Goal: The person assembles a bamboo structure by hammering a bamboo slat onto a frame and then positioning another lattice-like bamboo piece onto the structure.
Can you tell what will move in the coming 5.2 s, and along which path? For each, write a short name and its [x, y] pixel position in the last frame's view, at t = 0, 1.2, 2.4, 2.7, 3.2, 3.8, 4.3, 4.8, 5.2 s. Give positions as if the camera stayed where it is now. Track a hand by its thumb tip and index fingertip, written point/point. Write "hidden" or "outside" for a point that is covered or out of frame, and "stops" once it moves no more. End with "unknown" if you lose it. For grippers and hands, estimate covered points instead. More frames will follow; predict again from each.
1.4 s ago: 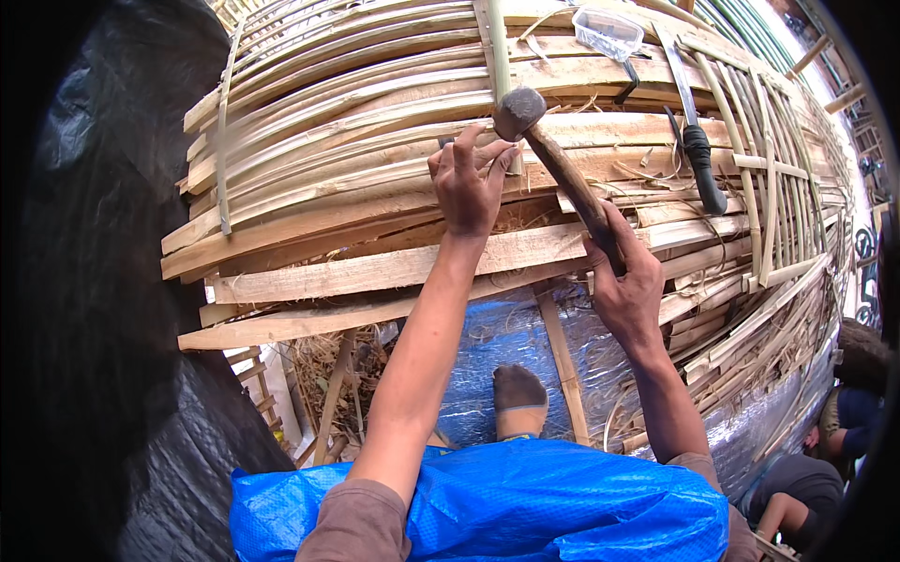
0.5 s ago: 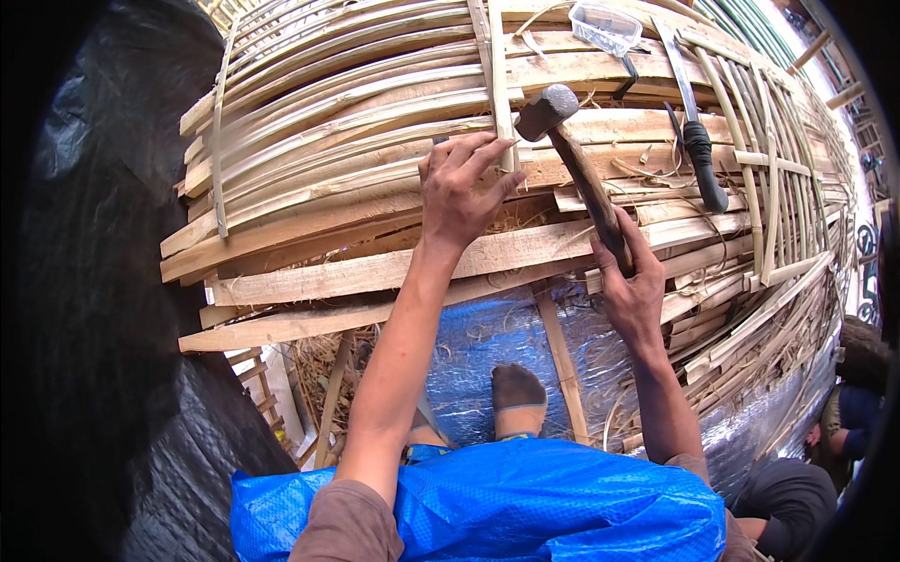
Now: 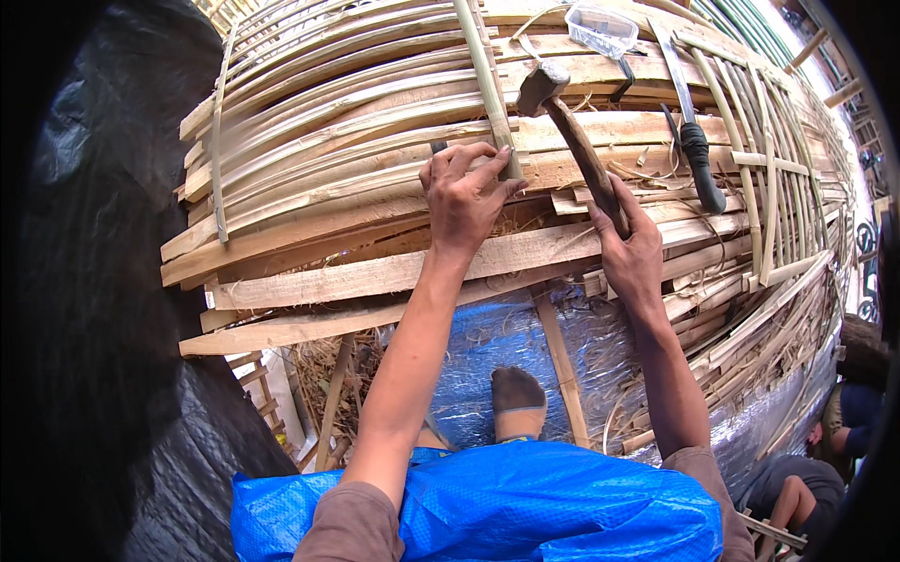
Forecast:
wooden-handled hammer: [577, 143] [577, 164] [580, 183] [581, 187] [569, 180] [577, 166] [572, 167] [589, 152] [589, 147]
left hand: [523, 186]/[506, 156] [526, 184]/[504, 140] [525, 184]/[506, 130] [527, 185]/[507, 125] [521, 183]/[503, 109] [522, 182]/[491, 107] stops
right hand: [595, 208]/[606, 178] [594, 230]/[606, 197] [596, 255]/[609, 219] [596, 259]/[612, 221] [590, 250]/[603, 211] [597, 240]/[611, 199] [594, 243]/[610, 201] [604, 233]/[623, 187] [609, 209]/[621, 180]

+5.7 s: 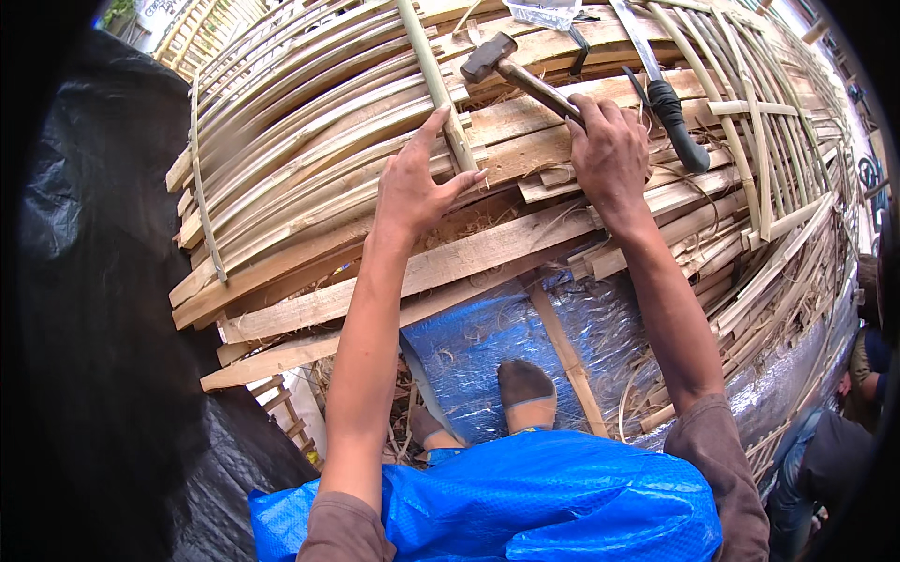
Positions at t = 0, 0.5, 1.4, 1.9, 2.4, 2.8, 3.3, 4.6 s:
greenish bamboo cross slat: [426, 59] [426, 68] [431, 87] [431, 87] [427, 81] [409, 47] [405, 36] [416, 49]
left hand: [488, 179]/[443, 110] [474, 176]/[446, 109] [486, 177]/[452, 107] [484, 176]/[451, 106] [484, 176]/[448, 105] [480, 168]/[425, 117] [474, 161]/[390, 129] [466, 150]/[458, 149]
right hand: [572, 120]/[576, 95] [467, 150]/[472, 142] [466, 140]/[478, 137] [467, 143]/[478, 140] [468, 146]/[473, 141] [471, 148]/[471, 144] [475, 151]/[486, 152] [483, 176]/[468, 141]

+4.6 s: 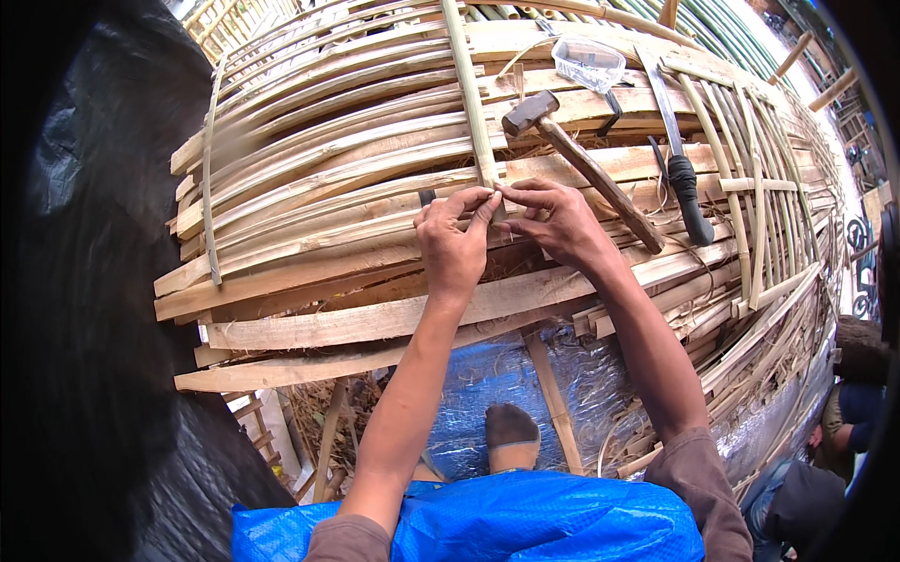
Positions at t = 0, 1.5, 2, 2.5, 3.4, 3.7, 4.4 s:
wooden-handled hammer: [586, 164] [586, 164] [586, 164] [586, 164] [579, 178] [549, 225] [546, 229]
greenish bamboo cross slat: [468, 87] [475, 93] [475, 93] [476, 90] [465, 120] stops
left hand: [496, 198]/[487, 195] [489, 198]/[484, 190] [492, 198]/[490, 190] [492, 200]/[479, 182] [487, 204]/[469, 191] stops
right hand: [507, 226]/[497, 188] [500, 224]/[498, 189] [501, 223]/[501, 189] [501, 224]/[498, 187] [593, 229]/[599, 208] [574, 283]/[582, 243] [568, 285]/[576, 245]

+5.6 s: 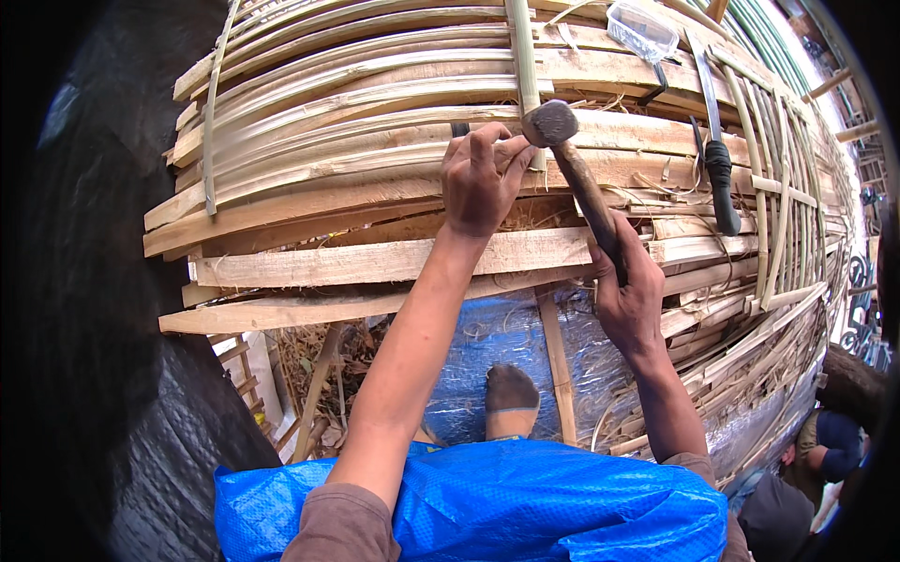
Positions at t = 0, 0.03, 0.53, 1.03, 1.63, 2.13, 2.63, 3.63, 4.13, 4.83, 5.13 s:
wooden-handled hammer: [582, 185] [579, 185] [610, 165] [631, 153] [599, 183] [608, 174] [606, 163] [676, 115] [633, 146] [640, 141] [577, 179]
left hand: [528, 146]/[505, 131] [529, 145]/[506, 130] [533, 145]/[506, 128] [532, 146]/[503, 130] [542, 154]/[511, 124] [548, 186]/[534, 109] [543, 187]/[534, 104] [541, 186]/[535, 102] [544, 186]/[532, 103] [542, 183]/[529, 101] [534, 179]/[526, 108]
right hand: [595, 249]/[610, 209] [597, 247]/[612, 206] [612, 247]/[629, 203] [622, 244]/[638, 198] [608, 252]/[622, 214] [616, 250]/[627, 216] [619, 236]/[630, 199] [653, 217]/[661, 176] [628, 229]/[637, 191] [628, 237]/[644, 188] [604, 254]/[613, 207]

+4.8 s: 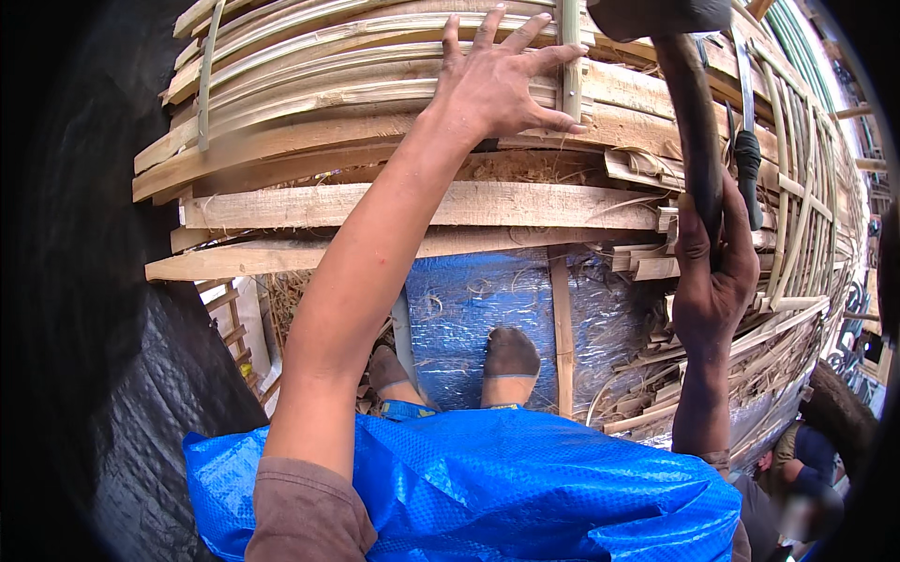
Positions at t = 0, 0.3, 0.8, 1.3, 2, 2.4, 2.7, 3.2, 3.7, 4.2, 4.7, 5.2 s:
wooden-handled hammer: [692, 112] [618, 139] [670, 127] [613, 152] [677, 167] [681, 204] [672, 212] [665, 220] [661, 229] [657, 232] [653, 235] [644, 242]
bamboo lattice panel: [382, 37] [382, 37] [382, 37] [382, 37] [382, 37] outside outside outside outside [391, 8] [393, 6] [401, 5]
greenish bamboo cross slat: [571, 28] [571, 28] [571, 28] [571, 28] [571, 28] outside outside outside outside [575, 8] [575, 11] [579, 23]
left hand: [574, 139]/[570, 53] [565, 135]/[566, 60] [568, 129]/[561, 48] [570, 140]/[577, 53] [539, 129]/[545, 71] [528, 102]/[525, 79] [530, 103]/[523, 80] [529, 103]/[521, 75] [535, 103]/[524, 78] [539, 105]/[526, 76] [536, 100]/[526, 75] [522, 105]/[526, 78]
right hand: [670, 208]/[691, 160] [640, 222]/[654, 175] [653, 208]/[669, 167] [631, 207]/[643, 168] [664, 228]/[672, 203] [667, 256]/[674, 233] [660, 260]/[664, 235] [652, 266]/[658, 242] [648, 274]/[654, 251] [645, 280]/[651, 257] [640, 288]/[644, 264] [633, 292]/[637, 268]

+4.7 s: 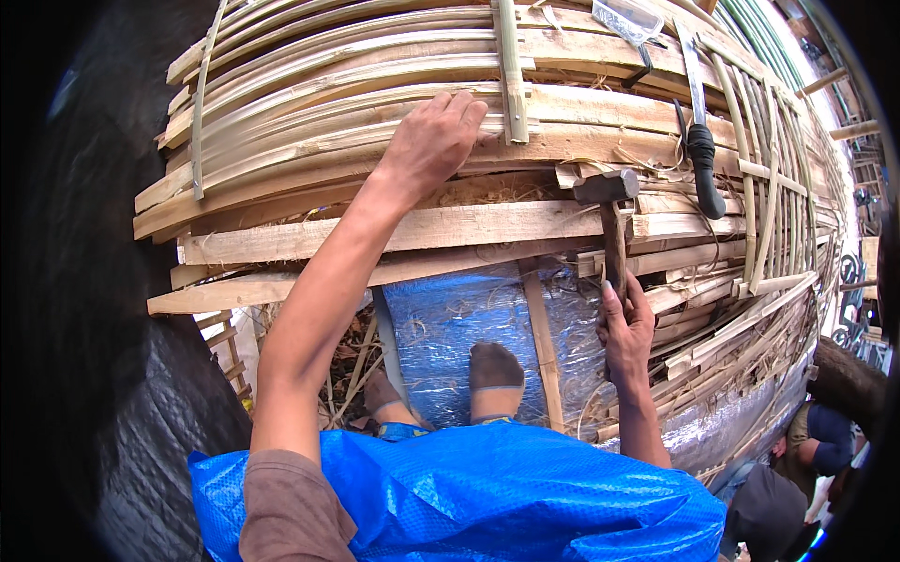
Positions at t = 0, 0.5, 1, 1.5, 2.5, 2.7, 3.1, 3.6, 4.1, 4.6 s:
wooden-handled hammer: [613, 239] [605, 246] [597, 268] [597, 269] [609, 286] [599, 285] [594, 286] [591, 299] [578, 294] [567, 298]
bamboo lattice panel: [352, 59] [356, 58] [357, 39] [348, 41] [249, 177] [214, 222] [176, 232] [152, 188] [349, 23] [325, 1]
greenish bamboo cross slat: [508, 42] [512, 53] [512, 26] [505, 23] [520, 85] [503, 81] [506, 83] [521, 31] outside outside
left hand: [486, 129]/[475, 108] [474, 136]/[474, 111] [483, 138]/[472, 112] [463, 107]/[431, 51] [470, 105]/[443, 65] [456, 108]/[433, 72] [454, 101]/[442, 63] [485, 36]/[457, 10] [425, 2]/outside [316, 31]/outside
right hand: [606, 290]/[610, 267] [599, 294]/[603, 272] [594, 312]/[601, 291] [593, 316]/[598, 293] [603, 330]/[607, 310] [599, 330]/[602, 309] [593, 331]/[597, 310] [588, 340]/[592, 316] [577, 338]/[579, 314] [565, 338]/[568, 316]

